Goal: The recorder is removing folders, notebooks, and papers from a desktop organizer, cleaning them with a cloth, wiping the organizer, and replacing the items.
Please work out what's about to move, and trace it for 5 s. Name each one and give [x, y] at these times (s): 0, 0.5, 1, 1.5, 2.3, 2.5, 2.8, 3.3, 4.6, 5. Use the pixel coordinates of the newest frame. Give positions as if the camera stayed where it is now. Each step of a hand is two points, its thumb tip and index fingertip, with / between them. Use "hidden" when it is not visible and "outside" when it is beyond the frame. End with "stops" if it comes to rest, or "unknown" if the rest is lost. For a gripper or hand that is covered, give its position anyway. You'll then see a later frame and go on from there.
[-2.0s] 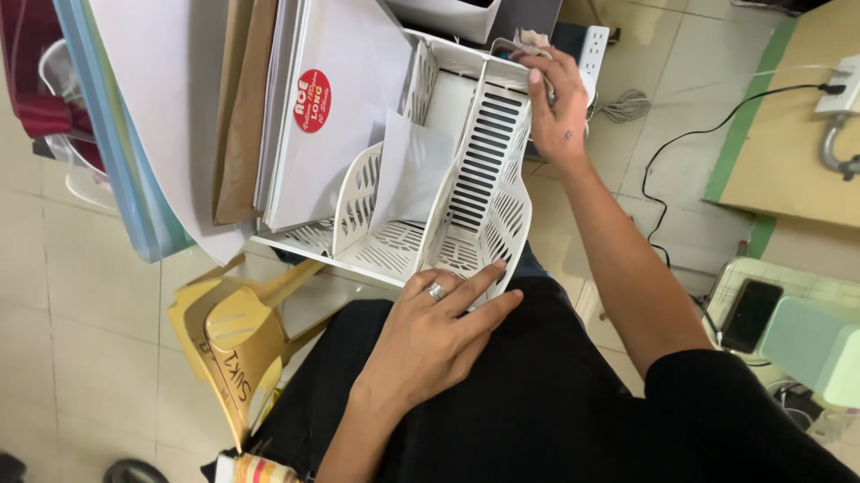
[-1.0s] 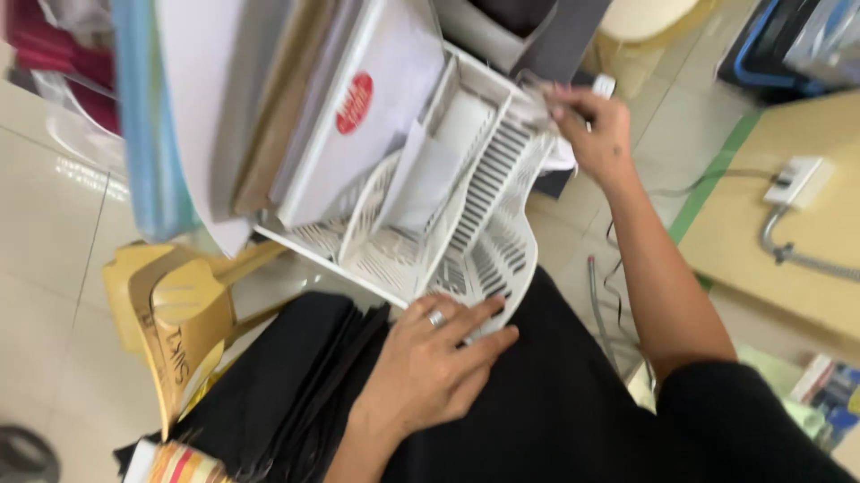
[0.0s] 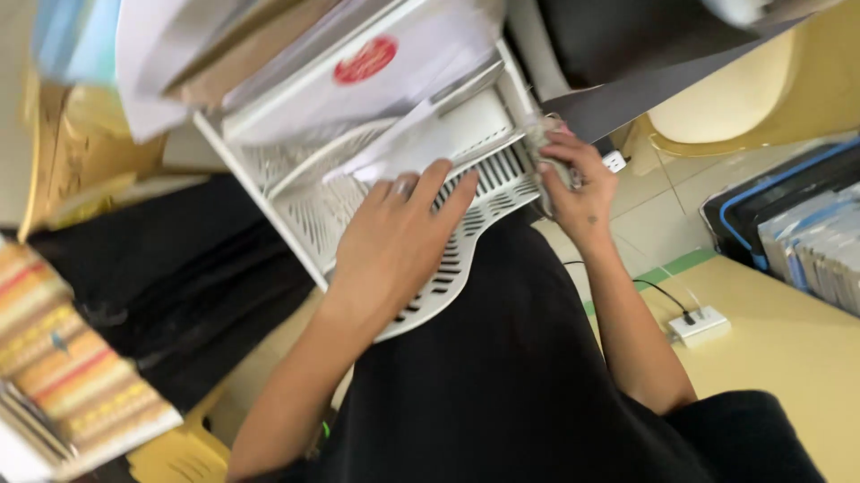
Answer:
crumpled green and pink cloth: [548, 145] [537, 153] [506, 114] [405, 208] [334, 220] [350, 188] [432, 176] [482, 95] [527, 99] [368, 171]
white slotted desktop file organizer: [376, 154] [389, 164] [371, 173] [360, 163] [358, 192] [366, 192] [374, 181] [368, 155] [389, 166] [342, 180]
left hand: [438, 229]/[458, 184] [426, 242]/[432, 223] [392, 275]/[407, 235] [391, 266]/[394, 241] [321, 258]/[242, 220] [352, 256]/[302, 205] [349, 249]/[313, 206] [352, 244]/[319, 193] [370, 244]/[333, 196] [325, 265]/[237, 219]
right hand: [544, 174]/[547, 159] [536, 159]/[537, 147] [513, 143]/[511, 130] [444, 220]/[417, 209] [365, 211]/[326, 204] [383, 187]/[353, 170] [446, 163]/[425, 145] [487, 123]/[463, 105] [554, 139]/[530, 100] [414, 184]/[355, 175]

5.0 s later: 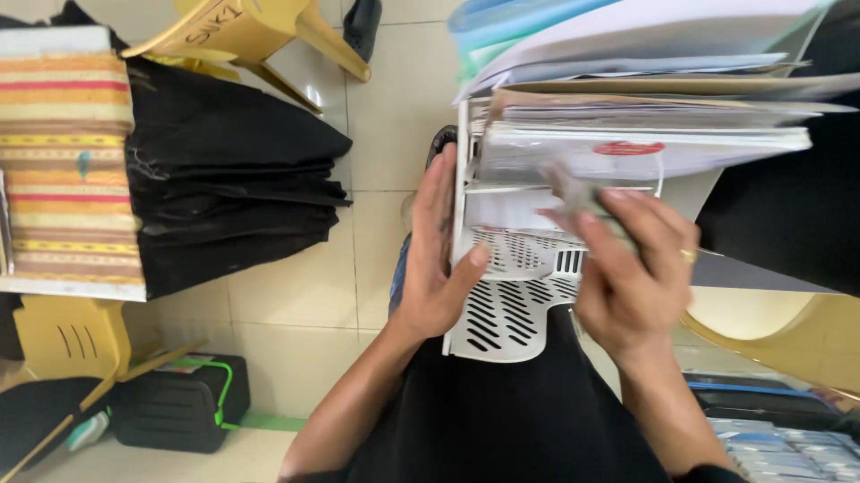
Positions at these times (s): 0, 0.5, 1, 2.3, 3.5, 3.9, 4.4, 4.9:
crumpled green and pink cloth: [578, 201] [441, 147] [431, 113] [447, 184] [441, 216] [434, 203] [422, 104] [400, 178]
white slotted desktop file organizer: [558, 195] [454, 161] [461, 142] [467, 145] [459, 139] [460, 138] [453, 138] [411, 119]
left hand: [488, 247]/[441, 163] [448, 267]/[425, 161] [439, 274]/[437, 157] [438, 281]/[430, 155] [441, 277]/[426, 150] [440, 277]/[430, 151] [432, 273]/[439, 152] [408, 266]/[380, 143]
right hand: [597, 233]/[579, 200] [463, 183]/[425, 158] [439, 172]/[419, 127] [423, 247]/[406, 184] [428, 268]/[410, 215] [432, 258]/[411, 203] [420, 150]/[404, 101] [396, 220]/[391, 173]

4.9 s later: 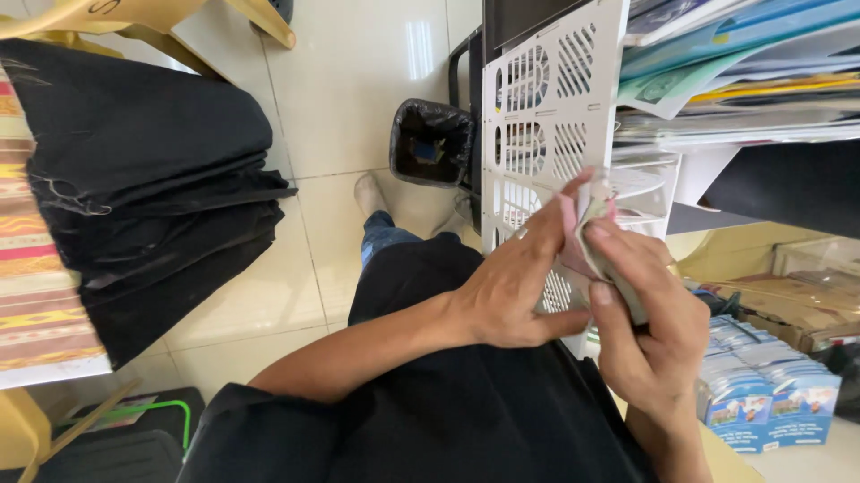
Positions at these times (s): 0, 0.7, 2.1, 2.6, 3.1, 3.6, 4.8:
crumpled green and pink cloth: [594, 228] [573, 69] [595, 66] [551, 186] [562, 169] [523, 133] [553, 57]
white slotted desktop file organizer: [591, 154] [598, 161] [622, 169] [600, 154] [590, 161] [571, 168] [573, 166]
left hand: [593, 317]/[572, 191] [572, 83]/[565, 37] [595, 73]/[582, 7] [554, 211]/[550, 152] [556, 209]/[548, 138] [524, 165]/[508, 115] [560, 107]/[545, 42]
right hand: [600, 278]/[604, 229] [547, 272]/[577, 223] [547, 279]/[571, 227] [561, 268]/[573, 246] [558, 270]/[574, 239] [553, 266]/[566, 233] [541, 272]/[552, 239]

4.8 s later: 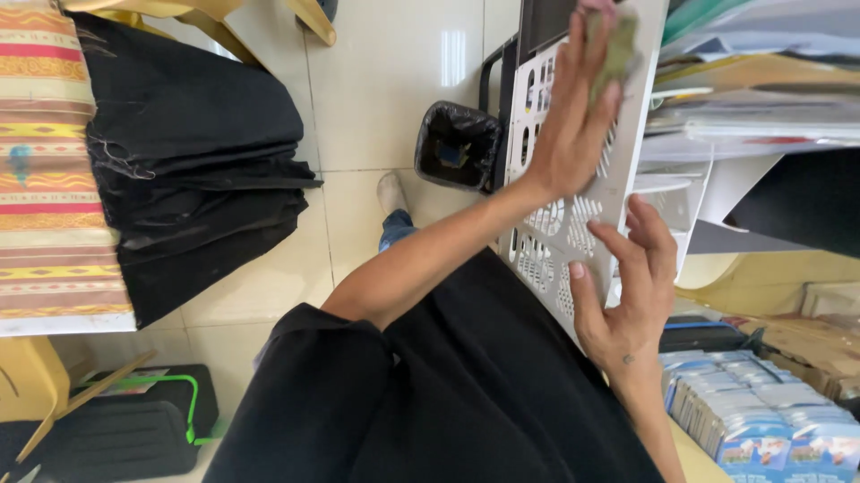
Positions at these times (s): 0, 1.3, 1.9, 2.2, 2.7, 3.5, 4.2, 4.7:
crumpled green and pink cloth: [611, 47] [576, 191] [525, 178] [587, 227] [543, 235] [599, 281] [594, 359] [654, 293]
white slotted desktop file organizer: [625, 154] [622, 142] [617, 143] [611, 159] [604, 183] [620, 241] [695, 229] [695, 229]
left hand: [613, 99]/[603, 33] [571, 226]/[575, 167] [535, 208]/[525, 166] [584, 267]/[585, 213] [549, 268]/[545, 223] [611, 322]/[604, 287] [596, 324]/[646, 348] [680, 379]/[733, 356]
right hand: [580, 264]/[596, 229] [589, 249]/[626, 205] [588, 267]/[637, 206] [589, 297]/[634, 227] [571, 307]/[604, 242] [617, 335]/[628, 252] [677, 322]/[686, 289] [607, 294]/[594, 269]

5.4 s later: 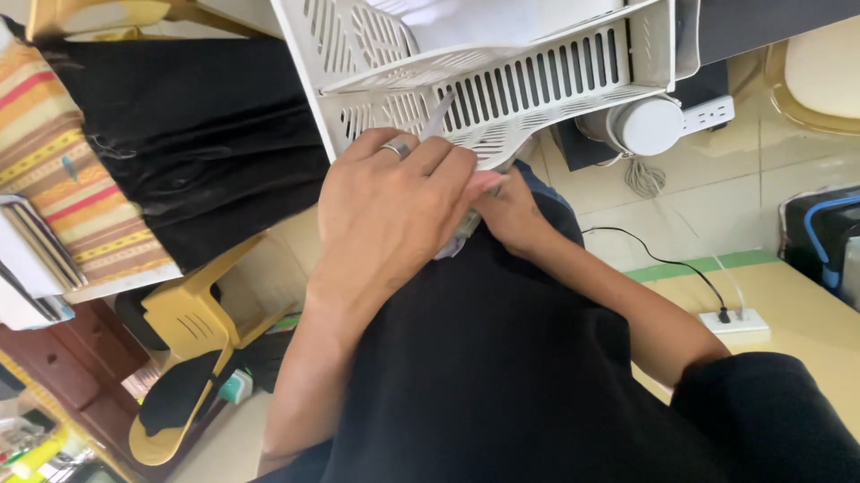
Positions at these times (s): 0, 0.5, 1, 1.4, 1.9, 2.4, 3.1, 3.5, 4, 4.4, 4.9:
crumpled green and pink cloth: [464, 228] [628, 142] [663, 146] [654, 77] [603, 81] [585, 75] [594, 51] [579, 51] [579, 52] [582, 2] [597, 65]
white slotted desktop file organizer: [484, 47] [435, 51] [420, 43] [427, 73] [433, 54] [429, 54] [436, 51] [422, 64] [421, 67] [434, 67] [443, 98]
left hand: [487, 180]/[448, 178] [473, 220]/[459, 199] [413, 297]/[412, 252] [358, 291]/[432, 269] [369, 290]/[386, 265] [362, 290]/[383, 262] [357, 303]/[373, 268] [355, 303]/[379, 275] [358, 315]/[403, 288] [397, 312]/[421, 272] [422, 270]/[428, 227]
right hand: [460, 188]/[452, 164] [610, 144]/[612, 124] [652, 149]/[688, 100] [633, 99]/[653, 62] [597, 94]/[610, 62] [581, 102]/[605, 52] [588, 84]/[610, 22] [579, 83]/[603, 19] [579, 88]/[600, 25] [574, 42]/outside [589, 76]/[589, 36]

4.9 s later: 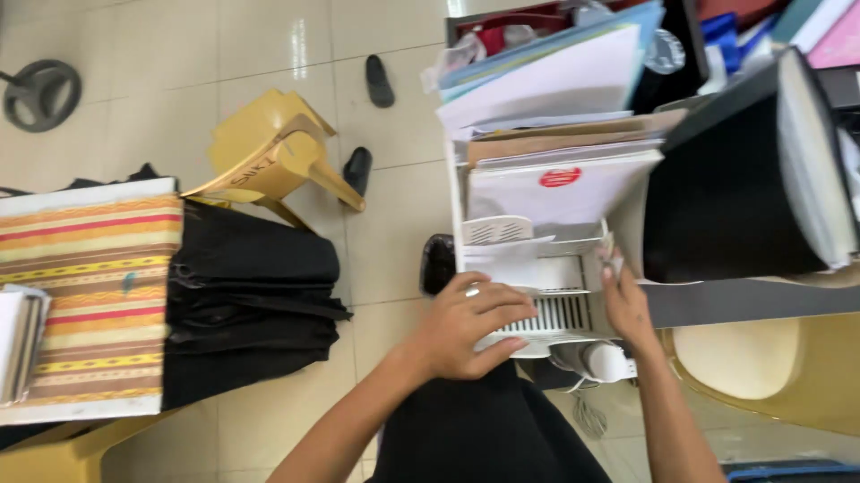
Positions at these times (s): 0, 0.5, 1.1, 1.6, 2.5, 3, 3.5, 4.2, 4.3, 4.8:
crumpled green and pink cloth: [610, 260] [597, 264] [604, 209] [606, 224] [631, 217] [652, 156] [708, 168] [612, 188] [605, 186] [548, 201]
white slotted desktop file organizer: [537, 244] [505, 237] [527, 216] [511, 239] [515, 249] [553, 219] [538, 234] stops
stack of white paper and brown envelopes: [560, 178] [560, 178] [560, 178] [560, 178] [560, 178] [579, 132] [574, 197] [571, 204] [577, 204] [587, 211]
left hand: [514, 341]/[528, 309] [496, 347]/[507, 320] [529, 332]/[534, 298] [552, 307]/[547, 247] [542, 314]/[536, 256] [605, 131]/[625, 50] [587, 196]/[603, 176] [580, 208]/[594, 183] [586, 215]/[602, 189] [618, 201]/[663, 181]
right hand: [605, 264]/[604, 243] [592, 275]/[592, 253] [602, 211]/[600, 201] [610, 220]/[598, 221] [630, 227]/[624, 212] [659, 175]/[655, 152] [729, 185]/[722, 161] [652, 191]/[616, 195] [636, 196]/[602, 196] [616, 206]/[571, 204]

